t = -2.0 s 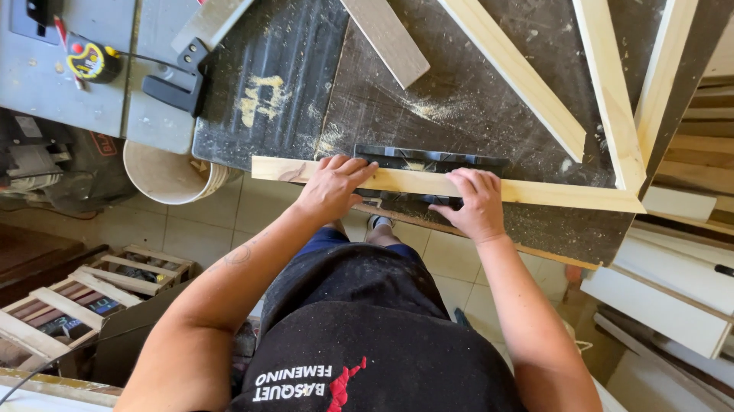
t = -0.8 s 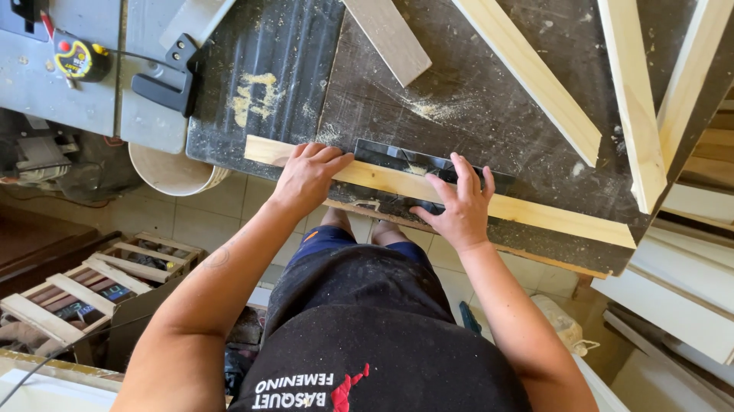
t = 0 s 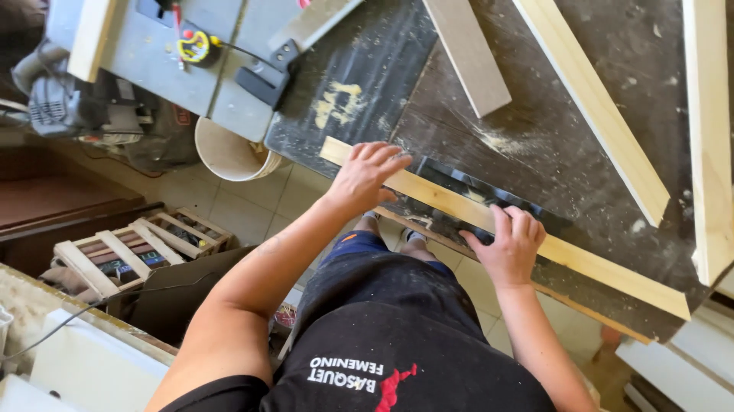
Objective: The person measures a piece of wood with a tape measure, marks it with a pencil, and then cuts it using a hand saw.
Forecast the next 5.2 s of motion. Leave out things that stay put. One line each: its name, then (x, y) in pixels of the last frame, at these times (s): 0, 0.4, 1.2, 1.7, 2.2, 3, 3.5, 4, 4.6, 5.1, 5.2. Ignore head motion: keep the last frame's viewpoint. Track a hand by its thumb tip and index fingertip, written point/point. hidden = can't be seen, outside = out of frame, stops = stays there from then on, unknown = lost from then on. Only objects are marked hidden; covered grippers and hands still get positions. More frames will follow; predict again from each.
black plastic miter box: (464, 206) (480, 206) (481, 211) (481, 213) (482, 211) (480, 211) (481, 214) (482, 213) (482, 216) (479, 212) (478, 211)
hand saw with black handle: (303, 34) (315, 24) (490, 191) (483, 220) (482, 218) (471, 208) (476, 217) (484, 215) (481, 220) (463, 221) (470, 216)
left hand: (391, 201)/(411, 161) (302, 109)/(280, 81) (382, 241)/(380, 232) (393, 257)/(387, 250) (400, 261)/(390, 255) (397, 269)/(388, 249) (384, 267)/(385, 246) (393, 266)/(398, 235) (393, 264)/(407, 244) (393, 261)/(406, 240) (401, 259)/(414, 238)
right hand: (462, 232)/(494, 207) (466, 232)/(491, 205) (463, 228)/(489, 208) (461, 227)/(491, 211) (462, 231)/(490, 214) (460, 235)/(493, 214) (460, 236)/(491, 216) (454, 232)/(489, 215) (448, 227)/(489, 215) (439, 223)/(488, 212) (438, 223)/(488, 214)

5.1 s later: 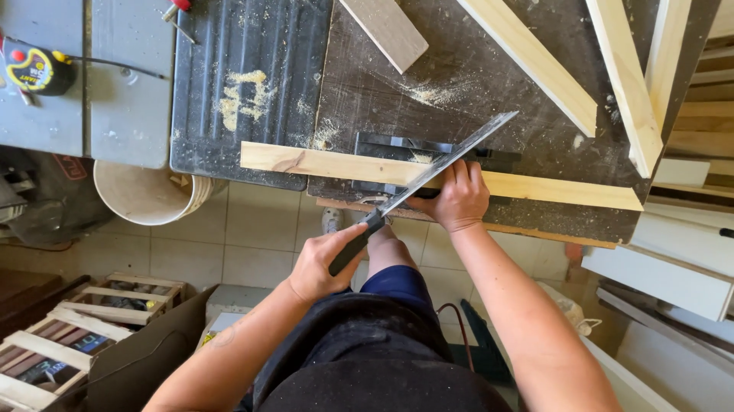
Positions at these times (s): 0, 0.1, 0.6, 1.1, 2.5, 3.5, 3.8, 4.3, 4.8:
pine wood strip with a dark knot: (440, 177) (438, 177) (434, 175) (435, 175) (433, 164) (435, 159) (438, 163) (446, 165) (450, 162)
black plastic miter box: (434, 173) (432, 171) (428, 170) (432, 171) (435, 157) stops
hand saw with black handle: (422, 183) (429, 177) (426, 175) (429, 177) (407, 183) (411, 172) (426, 161) (410, 178) (404, 181)
left hand: (362, 253)/(368, 225) (370, 247)/(377, 220) (364, 243)/(373, 222) (363, 247)/(373, 225) (345, 249)/(357, 229) (364, 238)/(377, 220) (371, 231)/(382, 213) (351, 247)/(362, 230) (343, 244)/(354, 230)
right hand: (398, 196)/(442, 170) (396, 196)/(443, 171) (391, 195)/(438, 168) (405, 185)/(443, 170) (456, 156)/(456, 158) (457, 159)/(459, 160) (453, 161)/(454, 161) (454, 158)/(455, 159) (453, 154)/(453, 156)

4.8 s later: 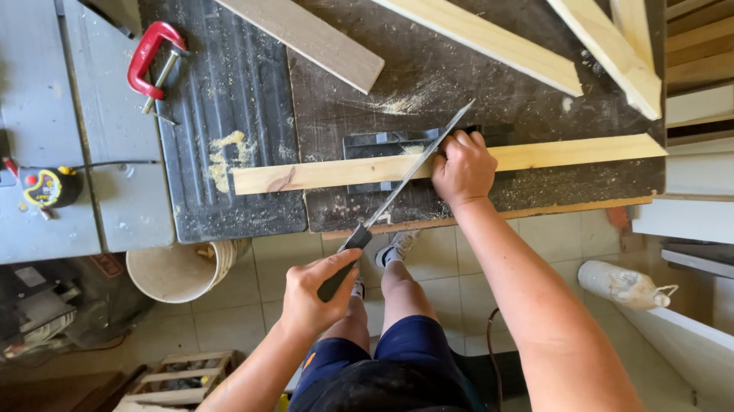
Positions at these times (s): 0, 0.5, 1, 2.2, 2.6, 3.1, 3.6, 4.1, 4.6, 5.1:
pine wood strip with a dark knot: (443, 164) (446, 164) (440, 160) (445, 159) (442, 166) (441, 169) (465, 171) stops
black plastic miter box: (428, 159) (429, 159) (422, 154) (435, 153) (431, 160) (433, 163) (454, 166) stops
hand saw with black handle: (396, 193) (396, 191) (419, 153) (402, 176) (399, 185) (404, 189) (434, 190) (449, 175) (453, 174) (466, 159)
left hand: (353, 273)/(359, 256) (355, 264)/(360, 248) (380, 231)/(387, 220) (352, 246)/(360, 234) (358, 251)/(367, 239) (360, 266)/(367, 251) (399, 277)/(399, 254) (410, 251)/(423, 238) (412, 251)/(421, 240) (423, 235)/(434, 226)
right hand: (443, 155)/(444, 157) (444, 155)/(446, 158) (438, 150)/(441, 150) (450, 150)/(452, 150) (447, 155)/(449, 156) (440, 163)/(452, 162) (481, 157)/(479, 162) (477, 161)/(479, 166) (475, 161)/(477, 164) (476, 159)/(475, 161)

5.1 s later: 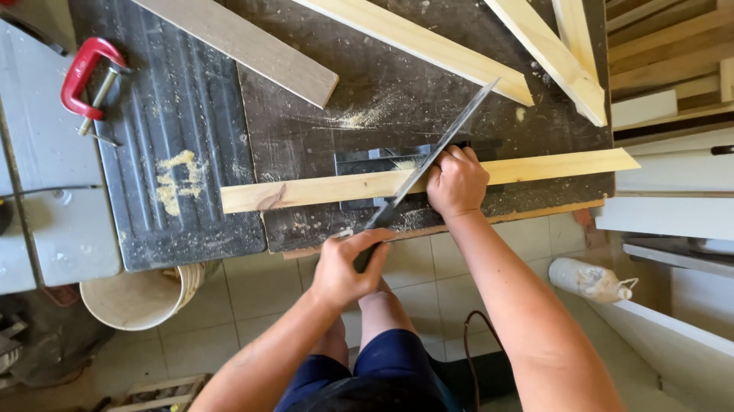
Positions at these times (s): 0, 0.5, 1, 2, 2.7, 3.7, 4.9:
hand saw with black handle: (422, 171) (405, 191) (409, 180) (397, 193) (413, 177) (415, 171) (393, 201)
left hand: (382, 249)/(393, 239) (362, 273)/(376, 261) (375, 259)/(384, 252) (351, 274)/(364, 262) (368, 253)/(382, 242) (371, 246)/(384, 238) (348, 282)/(360, 269)

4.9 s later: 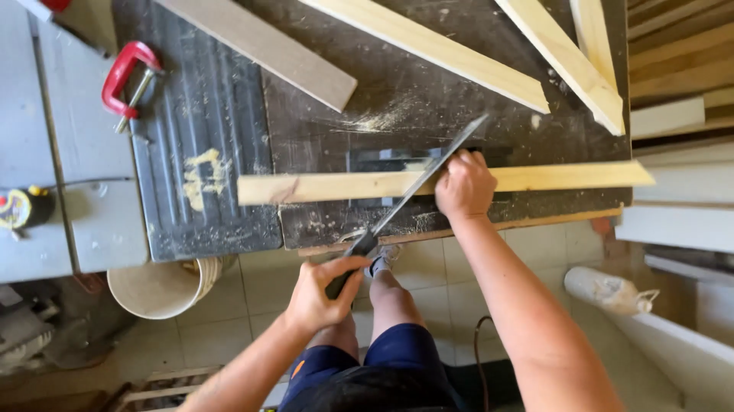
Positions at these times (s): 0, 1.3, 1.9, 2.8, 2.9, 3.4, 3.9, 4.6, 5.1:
right hand: (449, 172)/(447, 174) (450, 167)/(449, 169) (452, 168)/(450, 173) (499, 132)/(500, 142) (499, 133)/(495, 143) (456, 154)/(479, 143) (458, 155)/(485, 128) (419, 181)/(448, 181) (445, 177)/(449, 181)

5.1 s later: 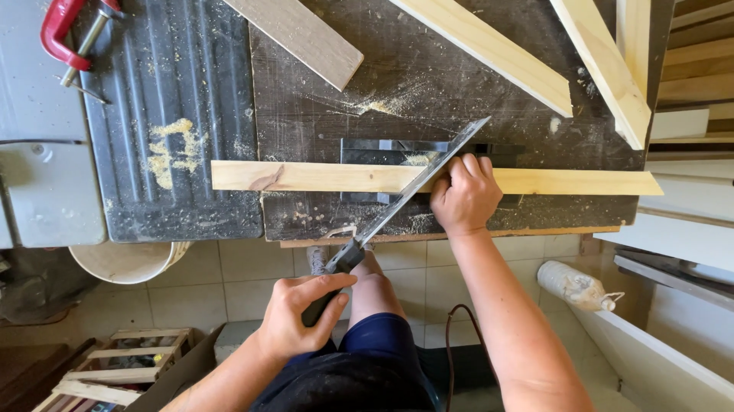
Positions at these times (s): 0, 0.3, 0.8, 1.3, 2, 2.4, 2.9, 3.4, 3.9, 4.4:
hand saw with black handle: (396, 209) (400, 204) (398, 207) (408, 201) (398, 203) (412, 183) (400, 201) (422, 178) (391, 216) (395, 203)
left hand: (342, 296)/(353, 279) (346, 285)/(360, 271) (339, 290)/(355, 278) (356, 281)/(368, 273) (345, 282)/(361, 271) (367, 263)/(380, 254) (346, 284)/(360, 274) (373, 254)/(387, 244) (341, 301)/(353, 289) (345, 282)/(360, 272)
right hand: (450, 178)/(454, 183) (448, 173)/(447, 176) (440, 168)/(445, 171) (447, 165)/(447, 175) (452, 158)/(454, 165) (446, 164)/(448, 169) (439, 165)/(440, 173) (438, 166)/(440, 172) (439, 165)/(435, 170) (445, 161)/(447, 170)

